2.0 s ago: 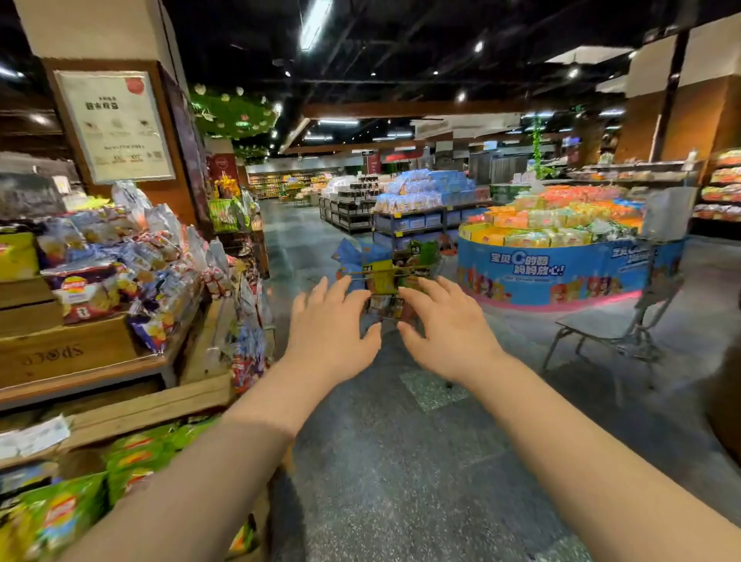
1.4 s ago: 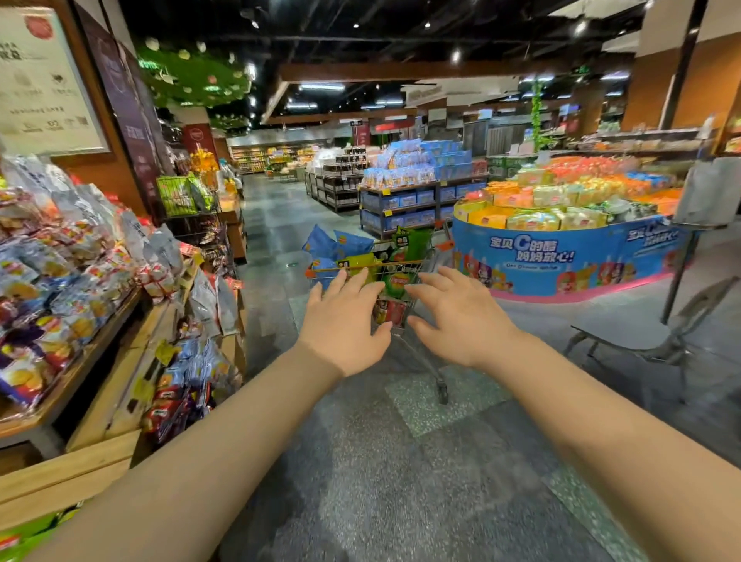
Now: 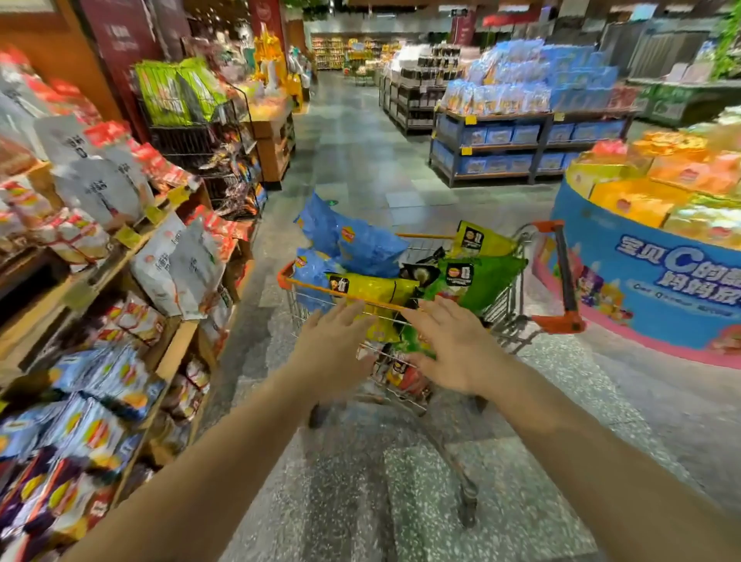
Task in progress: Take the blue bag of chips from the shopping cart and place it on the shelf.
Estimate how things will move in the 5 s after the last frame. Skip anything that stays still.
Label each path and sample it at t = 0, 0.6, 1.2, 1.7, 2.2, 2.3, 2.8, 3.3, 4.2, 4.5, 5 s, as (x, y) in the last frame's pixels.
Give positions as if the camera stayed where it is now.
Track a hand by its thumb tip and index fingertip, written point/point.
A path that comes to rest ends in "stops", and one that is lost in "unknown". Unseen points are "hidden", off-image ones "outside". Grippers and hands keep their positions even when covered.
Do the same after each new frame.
blue Lay's lime chip bag: (323, 227) (323, 227) (323, 227) (323, 227) (317, 234) (315, 236) (323, 241) (321, 240) (302, 240) stops
left hand: (376, 347)/(378, 308) (325, 246)/(324, 220) (322, 218)/(321, 190) (336, 221)/(332, 190) (336, 229)/(309, 202) (331, 228)/(302, 206) (321, 220)/(295, 210) (320, 211)/(293, 204) (290, 213)/(261, 206) (286, 208)/(259, 215) (308, 228)/(280, 221)
right hand: (406, 350)/(401, 301) (347, 243)/(346, 212) (340, 207)/(342, 179) (335, 231)/(332, 204) (326, 241)/(317, 214) (325, 240)/(316, 215) (327, 217)/(325, 209) (323, 219)/(320, 218) (318, 232)/(321, 217) (313, 232)/(317, 218) (320, 225)/(326, 212)

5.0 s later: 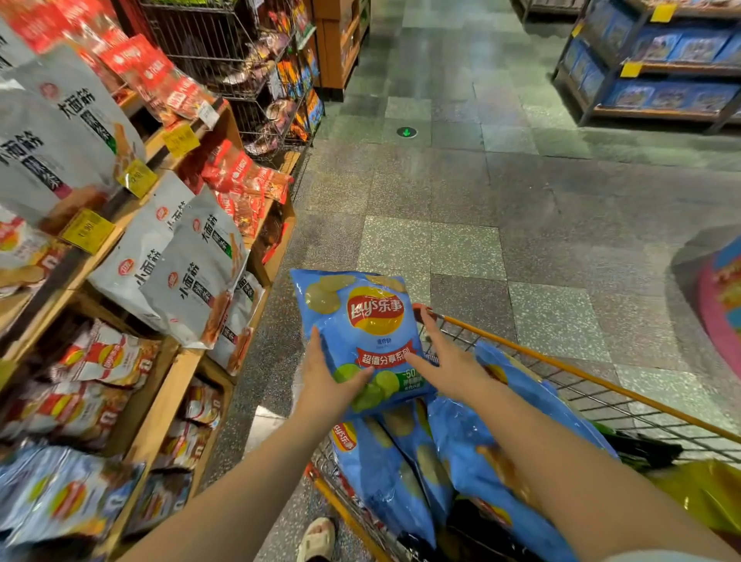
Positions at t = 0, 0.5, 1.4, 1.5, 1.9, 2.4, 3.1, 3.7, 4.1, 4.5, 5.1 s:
blue Lay's lime chip bag: (362, 338) (357, 328) (246, 438) (192, 508) outside hidden hidden hidden hidden hidden hidden
left hand: (376, 367)/(316, 321) (354, 368)/(309, 317) outside/(67, 503) outside unknown
right hand: (402, 355)/(420, 307) (373, 344)/(400, 296) (343, 455)/(372, 364) (291, 530)/(338, 412) unknown

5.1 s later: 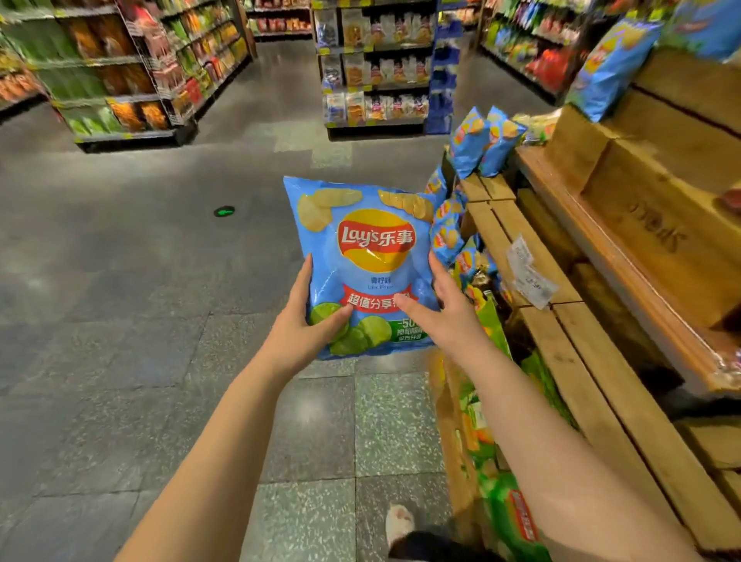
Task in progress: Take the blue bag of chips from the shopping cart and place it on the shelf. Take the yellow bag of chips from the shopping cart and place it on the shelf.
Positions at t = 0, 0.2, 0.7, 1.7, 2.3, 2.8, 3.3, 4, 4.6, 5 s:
blue Lay's lime chip bag: (369, 269) (370, 202) (372, 119) (575, 44) (649, 61) (649, 76) (639, 69) (639, 69) hidden hidden
left hand: (349, 304)/(314, 251) (355, 229)/(330, 187) (357, 135)/(345, 105) (545, 76)/(560, 39) (614, 100)/(636, 53) (610, 111)/(629, 72) (610, 105)/(636, 64) (581, 130)/(627, 89) (517, 328)/(592, 322) outside
right hand: (397, 293)/(427, 250) (391, 221)/(421, 190) (384, 130)/(410, 116) (558, 77)/(604, 58) (612, 115)/(667, 74) (620, 126)/(665, 93) (622, 108)/(665, 83) (582, 136)/(626, 113) (502, 330)/(566, 338) outside

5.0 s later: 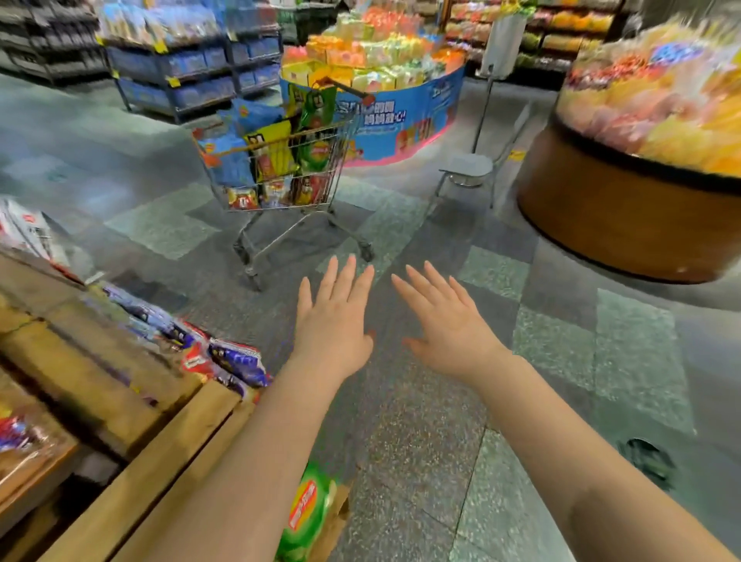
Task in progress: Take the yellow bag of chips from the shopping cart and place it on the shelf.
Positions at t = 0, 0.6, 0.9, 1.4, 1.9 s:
left hand: (373, 321)/(367, 252) (395, 182)/(381, 141) (337, 142)/(320, 109) (292, 104)/(277, 80) (238, 88)/(223, 66)
right hand: (401, 330)/(393, 265) (406, 174)/(400, 134) (350, 140)/(341, 107) (304, 101)/(296, 74) (259, 85)/(255, 69)

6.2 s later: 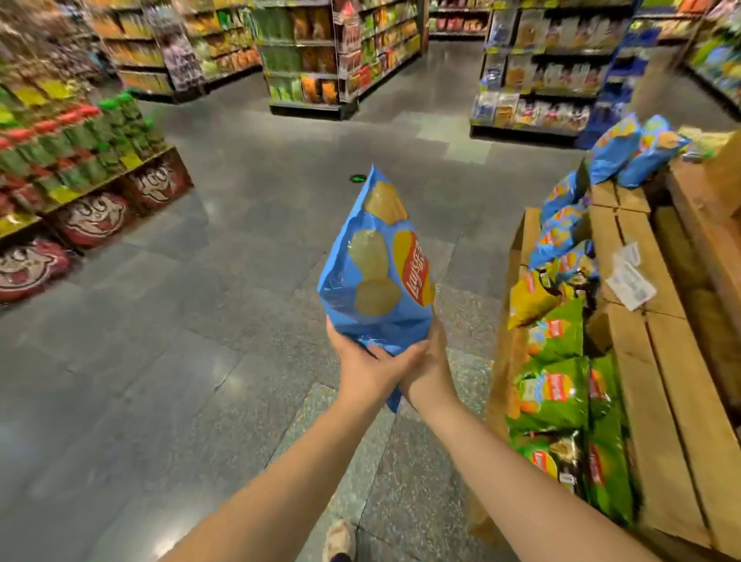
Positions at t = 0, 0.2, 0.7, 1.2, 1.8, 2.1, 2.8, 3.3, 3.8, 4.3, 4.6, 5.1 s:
blue Lay's lime chip bag: (380, 276) (345, 212) (421, 152) (521, 110) (653, 103) (695, 101) (729, 128) (722, 138) (720, 133) (720, 133) (720, 133) hidden
left hand: (430, 350)/(352, 309) (377, 263)/(325, 239) (410, 174)/(405, 162) (503, 110)/(504, 98) (631, 96)/(650, 85) (673, 93)/(700, 84) (695, 134)/(730, 120) (698, 135)/(739, 120) (687, 140)/(733, 114) (691, 116)/(736, 95) (637, 124)/(681, 110) (552, 181)/(591, 180)
right hand: (387, 350)/(419, 305) (342, 297)/(377, 242) (444, 145)/(479, 134) (524, 120)/(543, 115) (635, 114)/(675, 115) (677, 111)/(728, 109) (701, 138)/(734, 133) (695, 147)/(738, 151) (697, 140)/(739, 124) (692, 116)/(722, 112) (637, 131)/(661, 130) (551, 180)/(561, 192)

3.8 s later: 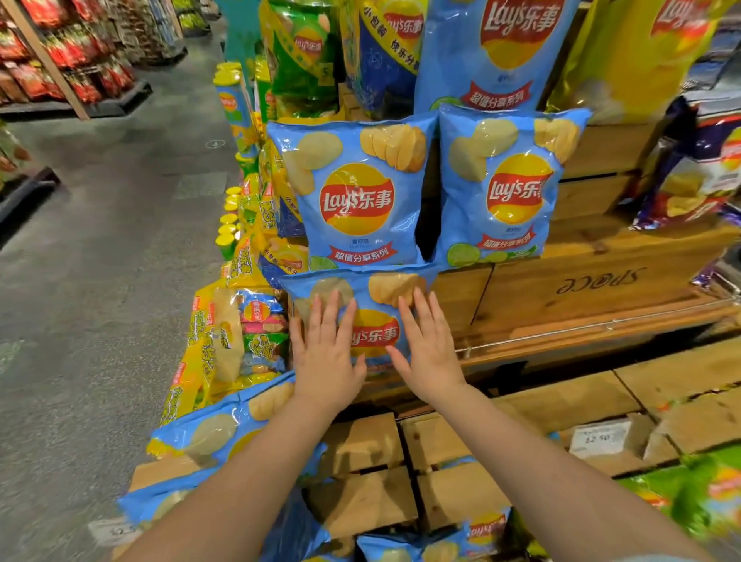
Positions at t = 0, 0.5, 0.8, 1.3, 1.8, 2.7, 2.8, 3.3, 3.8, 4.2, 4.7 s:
left hand: (365, 366)/(350, 301) (531, 368)/(527, 296) outside outside outside outside outside outside outside outside outside/(740, 116)
right hand: (385, 353)/(404, 297) (537, 366)/(563, 321) outside outside outside outside outside outside outside outside outside

